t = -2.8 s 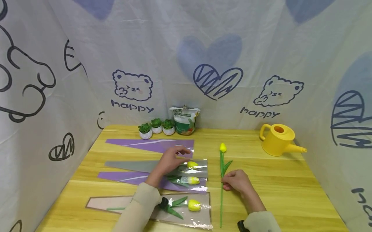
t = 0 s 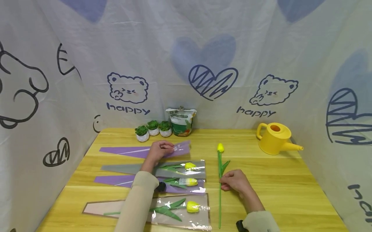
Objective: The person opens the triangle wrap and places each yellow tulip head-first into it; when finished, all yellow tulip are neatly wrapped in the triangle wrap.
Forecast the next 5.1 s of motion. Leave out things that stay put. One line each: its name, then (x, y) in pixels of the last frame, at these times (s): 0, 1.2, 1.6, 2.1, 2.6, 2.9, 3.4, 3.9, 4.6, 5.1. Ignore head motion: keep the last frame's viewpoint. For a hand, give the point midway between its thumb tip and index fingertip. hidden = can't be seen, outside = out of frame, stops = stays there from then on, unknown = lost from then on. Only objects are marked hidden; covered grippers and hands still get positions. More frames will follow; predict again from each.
yellow tulip with green stem: (220, 178) (230, 156) (232, 152) (233, 145) (232, 143) (229, 143) (222, 144) (212, 146) (206, 146) (204, 146)
purple triangular flower wrap: (152, 151) (152, 153) (152, 153) (152, 153) (152, 153) (152, 153) (152, 153) (153, 152) (155, 155) (158, 155)
left hand: (173, 146) (173, 147) (173, 148) (173, 148) (174, 148) (174, 148) (174, 149) (174, 150) (178, 149) (182, 148)
right hand: (218, 178) (226, 156) (227, 151) (227, 144) (226, 141) (223, 141) (217, 143) (207, 146) (202, 145) (200, 146)

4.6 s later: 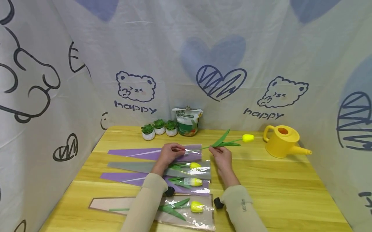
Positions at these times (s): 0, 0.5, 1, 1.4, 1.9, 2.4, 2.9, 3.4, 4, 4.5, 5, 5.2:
yellow tulip with green stem: (212, 146) (210, 147) (208, 148) (208, 148) (210, 148) (209, 150) (209, 154) stops
right hand: (208, 146) (205, 146) (204, 147) (204, 148) (205, 148) (204, 150) (204, 153) (206, 152) (232, 141) (229, 151) stops

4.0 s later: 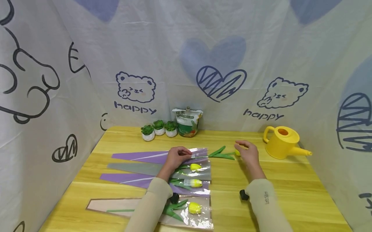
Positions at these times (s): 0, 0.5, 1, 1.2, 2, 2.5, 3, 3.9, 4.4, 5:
yellow tulip with green stem: (209, 156) (209, 157) (209, 156) (208, 155) (197, 154) (192, 155) (192, 155) (182, 155) (179, 155) (178, 156)
right hand: (232, 142) (229, 152) (229, 153) (228, 151) (215, 152) (210, 152) (217, 147) (209, 149) stops

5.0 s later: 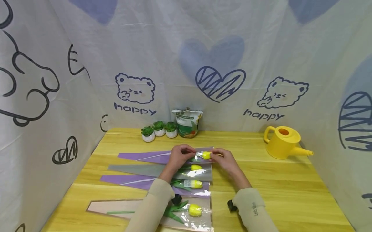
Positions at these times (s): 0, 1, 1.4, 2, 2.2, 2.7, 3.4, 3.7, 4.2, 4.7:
yellow tulip with green stem: (178, 157) (175, 156) (175, 157) (174, 157) (174, 157) (174, 157) (171, 155) stops

